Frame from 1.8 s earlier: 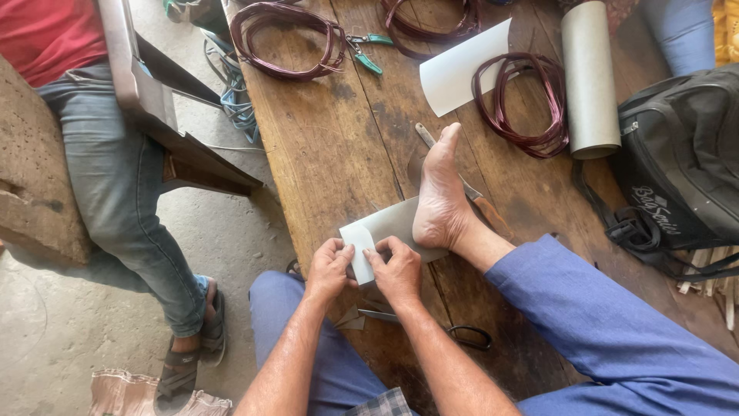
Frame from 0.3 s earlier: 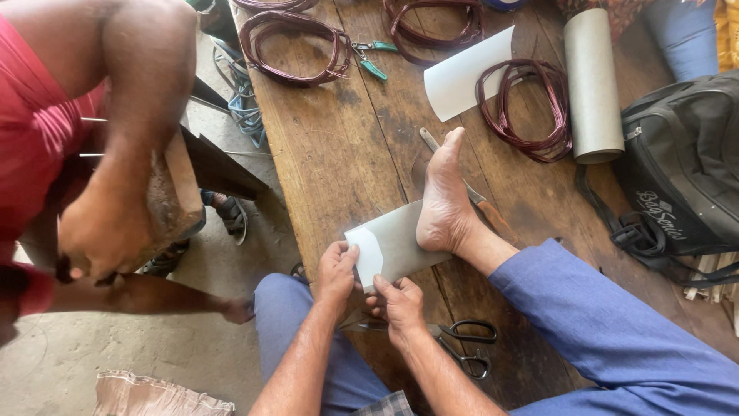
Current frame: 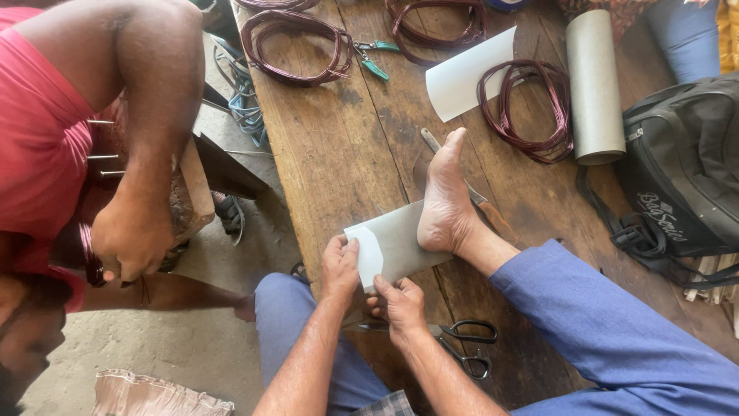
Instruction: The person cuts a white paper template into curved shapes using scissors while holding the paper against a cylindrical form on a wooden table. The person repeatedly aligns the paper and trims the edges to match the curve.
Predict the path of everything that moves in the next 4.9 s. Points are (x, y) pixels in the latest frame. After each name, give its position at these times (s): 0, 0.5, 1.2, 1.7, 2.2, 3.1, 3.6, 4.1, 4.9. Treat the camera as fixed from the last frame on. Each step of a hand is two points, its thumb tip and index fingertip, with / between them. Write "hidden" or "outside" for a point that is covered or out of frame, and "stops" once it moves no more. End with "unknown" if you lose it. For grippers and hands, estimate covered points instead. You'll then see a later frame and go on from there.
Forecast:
large black-handled scissors: (434, 332) (434, 332) (434, 332) (434, 332) (430, 334) (416, 355) (426, 362) (407, 325) (406, 322)
right hand: (378, 277)/(381, 283) (379, 276)/(382, 283) (379, 276)/(382, 284) (383, 283)/(382, 290) (473, 347)/(468, 339) (430, 398)/outside (440, 412)/outside (414, 359)/(414, 376) (413, 363)/(413, 378)

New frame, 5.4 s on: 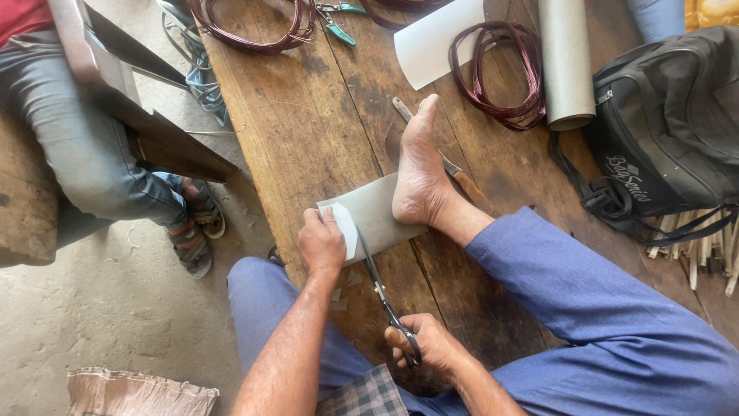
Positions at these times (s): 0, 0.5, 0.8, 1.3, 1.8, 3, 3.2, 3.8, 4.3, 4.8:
large black-handled scissors: (380, 290) (382, 289) (376, 278) (373, 274) (368, 257) (365, 257) (364, 255) (362, 251) stops
right hand: (388, 331)/(395, 345) (389, 335)/(399, 345) (381, 312)/(389, 326) (378, 313)/(389, 324) (366, 283)/(375, 297) (368, 283)/(375, 301) (371, 281)/(376, 302) (370, 279)/(377, 297) stops

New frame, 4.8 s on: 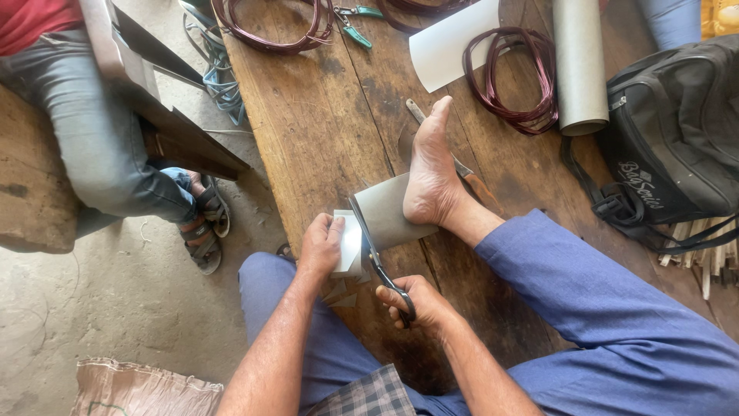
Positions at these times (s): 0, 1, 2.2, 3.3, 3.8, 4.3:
white paper template: (348, 243) (256, 204) (278, 205) (289, 206) (300, 203) (301, 200)
large black-handled scissors: (373, 254) (395, 224) (356, 282) (340, 284) (347, 281) (347, 274)
small curved grey cut-out: hidden (279, 223) (295, 217) (294, 207) (305, 203) (305, 200)
left hand: (340, 218)/(341, 228) (221, 178)/(239, 188) (236, 182)/(253, 195) (252, 191)/(265, 199) (266, 187)/(275, 198) (268, 187)/(278, 196)
right hand: (378, 288)/(390, 304) (387, 270)/(395, 263) (353, 347)/(365, 323) (340, 345)/(352, 332) (358, 322)/(360, 323) (358, 310)/(363, 312)

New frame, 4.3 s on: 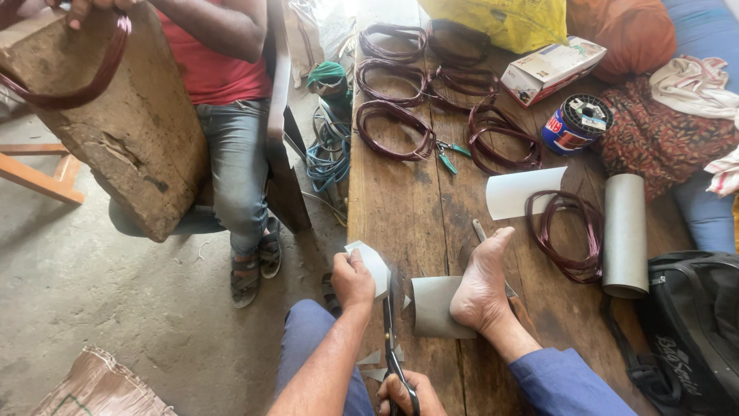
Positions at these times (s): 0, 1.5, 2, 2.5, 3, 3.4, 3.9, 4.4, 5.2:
white paper template: (372, 269) (376, 272) (381, 277) (382, 279) (382, 279) (383, 284) (384, 289) (383, 289) (382, 295)
large black-handled scissors: (390, 343) (391, 344) (394, 339) (395, 342) (393, 342) (422, 333) (398, 336) (398, 338) (411, 334)
small curved grey cut-out: (375, 270) (381, 273) (383, 277) (385, 278) (383, 278) (384, 282) (386, 287) (385, 287) (385, 293)
left hand: (355, 249)/(354, 259) (359, 251)/(361, 261) (363, 254)/(366, 266) (367, 255)/(369, 267) (367, 255)/(370, 267) (372, 258)/(371, 270) (375, 262)/(375, 273) (374, 262)/(373, 273) (375, 267)/(375, 278)
right hand: (395, 377)/(389, 388) (385, 384)/(384, 402) (390, 376)/(383, 396) (398, 381)/(387, 400) (395, 382)/(386, 403) (411, 372)/(405, 385) (394, 379)/(395, 393) (393, 382)/(393, 393) (404, 371)/(404, 390)

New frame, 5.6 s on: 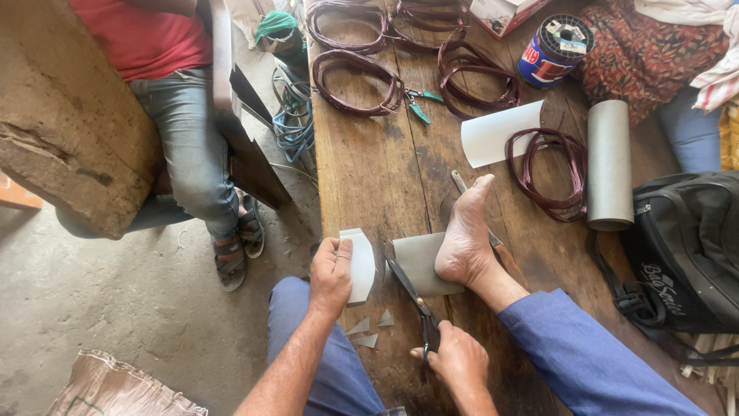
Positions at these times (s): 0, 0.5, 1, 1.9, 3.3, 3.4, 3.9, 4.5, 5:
white paper template: (360, 267) (381, 285) (392, 294) (400, 322) (371, 326) (367, 326) (369, 322) stops
large black-handled scissors: (421, 305) (420, 299) (420, 299) (420, 299) (421, 294) (424, 296) (440, 303) (418, 322) (404, 330)
small curved grey cut-out: (364, 265) (396, 282) (412, 278) (419, 285) (382, 276) (374, 274) (370, 269) (360, 259) (365, 262)
left hand: (347, 240)/(352, 251) (366, 255)/(376, 265) (384, 262)/(389, 269) (385, 276)/(410, 287) (392, 281)/(395, 289) (383, 277)/(388, 286) (382, 269)/(393, 279) (373, 259)/(385, 273) (376, 261)/(388, 267)
right hand: (417, 350)/(442, 339) (408, 325)/(407, 307) (427, 302)/(417, 306) (440, 301)/(434, 296) (447, 337)/(451, 317) (452, 335)/(453, 315) (447, 345)/(460, 320) (425, 366)/(411, 364) (412, 392)/(408, 380)

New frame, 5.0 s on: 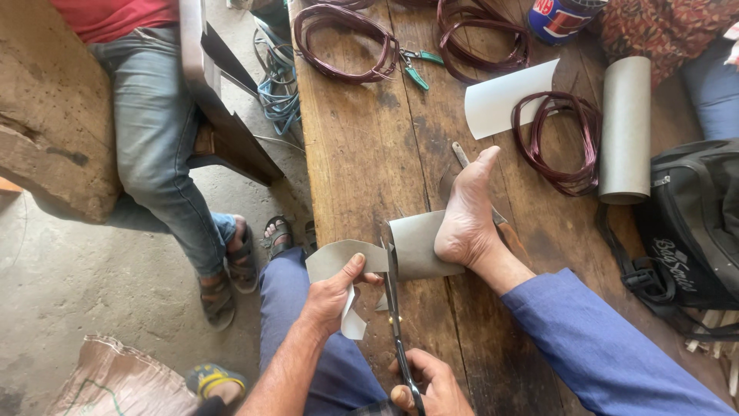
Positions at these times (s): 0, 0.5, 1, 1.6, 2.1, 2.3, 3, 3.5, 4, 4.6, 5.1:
white paper template: (351, 315) (352, 316) (354, 316) (329, 313) (365, 234) (386, 198) (338, 215) (359, 220) (371, 303) (380, 356) (290, 309)
large black-handled scissors: (395, 321) (394, 319) (394, 318) (421, 323) (407, 333) (406, 336) (406, 336) (408, 334) (409, 330) (449, 337) (439, 334)
small curved grey cut-out: (345, 258) (349, 259) (350, 258) (339, 255) (399, 191) (419, 150) (379, 154) (413, 144) stops
left hand: (358, 256)/(372, 260) (360, 257)/(376, 261) (361, 257)/(376, 264) (353, 262)/(348, 257) (397, 198)/(391, 183) (403, 160)/(390, 152) (354, 169)/(330, 162) (383, 181)/(371, 180) (398, 268)/(401, 257) (411, 312)/(411, 303) (300, 256)/(302, 261)
right hand: (396, 393)/(397, 374) (389, 391)/(396, 373) (388, 383)/(394, 381) (424, 380)/(445, 358) (405, 392)/(424, 360) (407, 395)/(421, 368) (403, 392)/(416, 378) (406, 391)/(421, 375) (404, 347)/(419, 321) (441, 353)/(456, 334) (434, 349)/(445, 332)

